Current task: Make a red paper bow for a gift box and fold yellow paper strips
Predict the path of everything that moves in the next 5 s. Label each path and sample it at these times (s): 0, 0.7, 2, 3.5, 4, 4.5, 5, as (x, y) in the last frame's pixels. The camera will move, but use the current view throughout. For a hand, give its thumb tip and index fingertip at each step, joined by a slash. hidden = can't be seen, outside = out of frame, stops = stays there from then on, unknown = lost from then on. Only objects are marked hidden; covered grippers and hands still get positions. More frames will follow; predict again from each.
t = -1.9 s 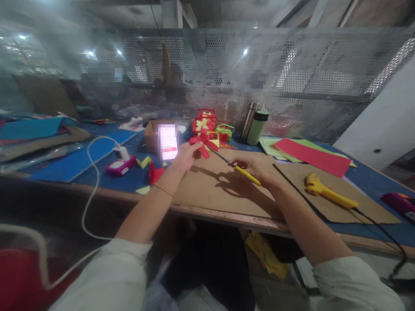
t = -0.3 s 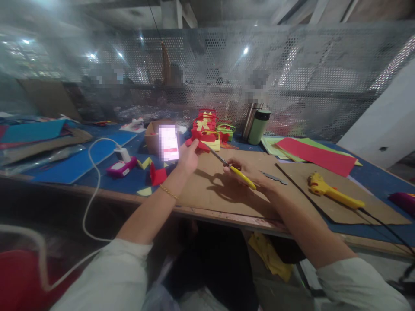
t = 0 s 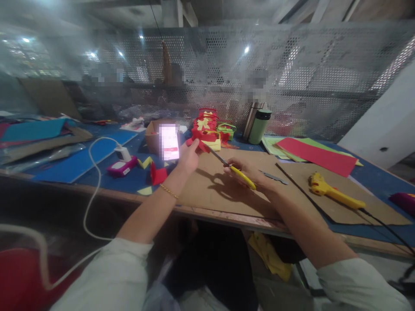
red paper bow: (197, 145) (198, 143) (199, 136) (204, 144) (208, 146) (212, 150) (203, 149)
scissors with yellow and red handles: (232, 168) (233, 169) (233, 164) (224, 167) (227, 167) (230, 167) (238, 171)
left hand: (201, 138)/(197, 136) (203, 141)/(199, 142) (199, 136)/(192, 138) (205, 139)/(198, 143) (211, 142)/(203, 146) (216, 146)/(208, 149) (202, 153)/(194, 146)
right hand: (219, 170)/(225, 169) (220, 170)/(226, 170) (222, 164)/(228, 166) (214, 164)/(218, 168) unknown

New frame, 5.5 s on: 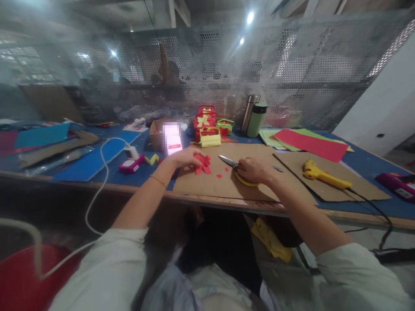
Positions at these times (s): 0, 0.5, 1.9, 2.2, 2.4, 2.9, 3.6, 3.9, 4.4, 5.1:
red paper bow: (203, 162) (212, 165) (215, 150) (213, 150) (213, 152) (214, 156) stops
yellow hot glue gun: (322, 175) (322, 175) (315, 172) (317, 170) (289, 160) (223, 136) stops
left hand: (197, 163)/(201, 148) (207, 156)/(204, 141) (213, 150)/(215, 148) (212, 149)/(213, 147) (213, 151)/(212, 150) (213, 157)/(212, 156) stops
right hand: (238, 170)/(240, 169) (213, 163)/(211, 154) (320, 176)/(317, 176) (320, 172)/(321, 177) unknown

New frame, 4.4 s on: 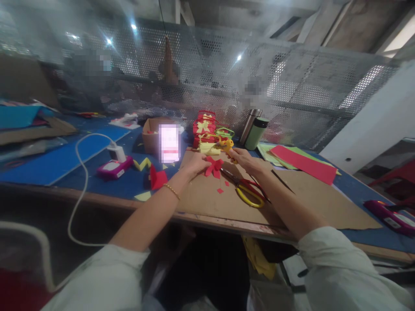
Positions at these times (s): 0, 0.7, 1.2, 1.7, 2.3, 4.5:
red paper bow: (213, 167) (213, 166) (213, 167) (213, 166) (213, 166) (211, 153)
left hand: (212, 167)/(211, 165) (211, 167)/(211, 166) (211, 167)/(210, 166) (212, 167)/(210, 166) (211, 167)/(211, 166) (210, 154)/(209, 154)

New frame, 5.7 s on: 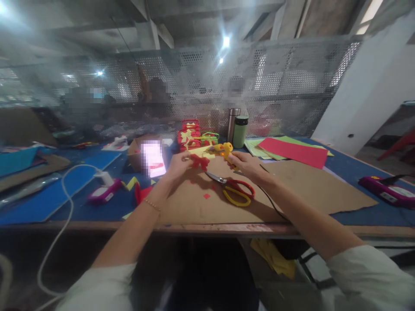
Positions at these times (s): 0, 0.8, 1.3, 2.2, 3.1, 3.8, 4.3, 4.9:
yellow hot glue gun: (224, 151) (241, 173) (241, 173) (238, 174) (239, 178) (240, 173) stops
right hand: (224, 156)/(227, 165) (247, 180)/(242, 184) (247, 180)/(243, 186) (244, 180)/(253, 189) (244, 184)/(249, 192) (245, 181)/(247, 188) (244, 180)/(242, 185) (244, 179)/(243, 185)

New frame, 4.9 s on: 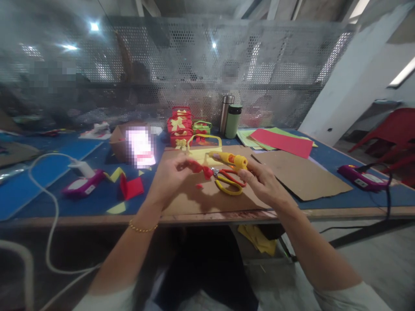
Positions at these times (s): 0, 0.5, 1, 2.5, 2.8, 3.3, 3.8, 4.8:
yellow hot glue gun: (234, 161) (256, 162) hidden (290, 171) stops
left hand: (195, 168)/(199, 167) (193, 167)/(197, 166) (195, 165)/(198, 163) (197, 162)/(192, 153) (198, 162)/(195, 155) stops
right hand: (238, 168)/(236, 175) (260, 170)/(255, 176) unknown

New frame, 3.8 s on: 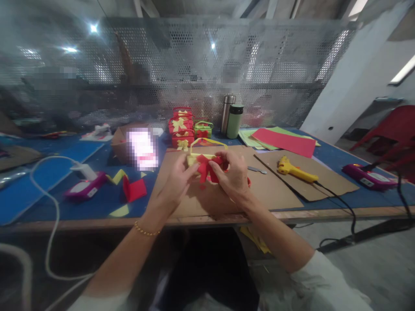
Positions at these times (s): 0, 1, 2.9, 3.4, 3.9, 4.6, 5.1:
red paper bow: (208, 167) (208, 168) hidden (200, 161) (202, 163) (210, 160) (212, 160)
yellow paper gift box with handle: (204, 159) (204, 159) hidden (197, 155) (199, 156) (205, 158) (206, 157)
right hand: (210, 161)/(213, 159) (210, 162)/(213, 159) (234, 147)/(229, 158) (215, 156)/(211, 154) (212, 164)/(206, 156) (216, 163)/(211, 156) (212, 162)/(214, 158)

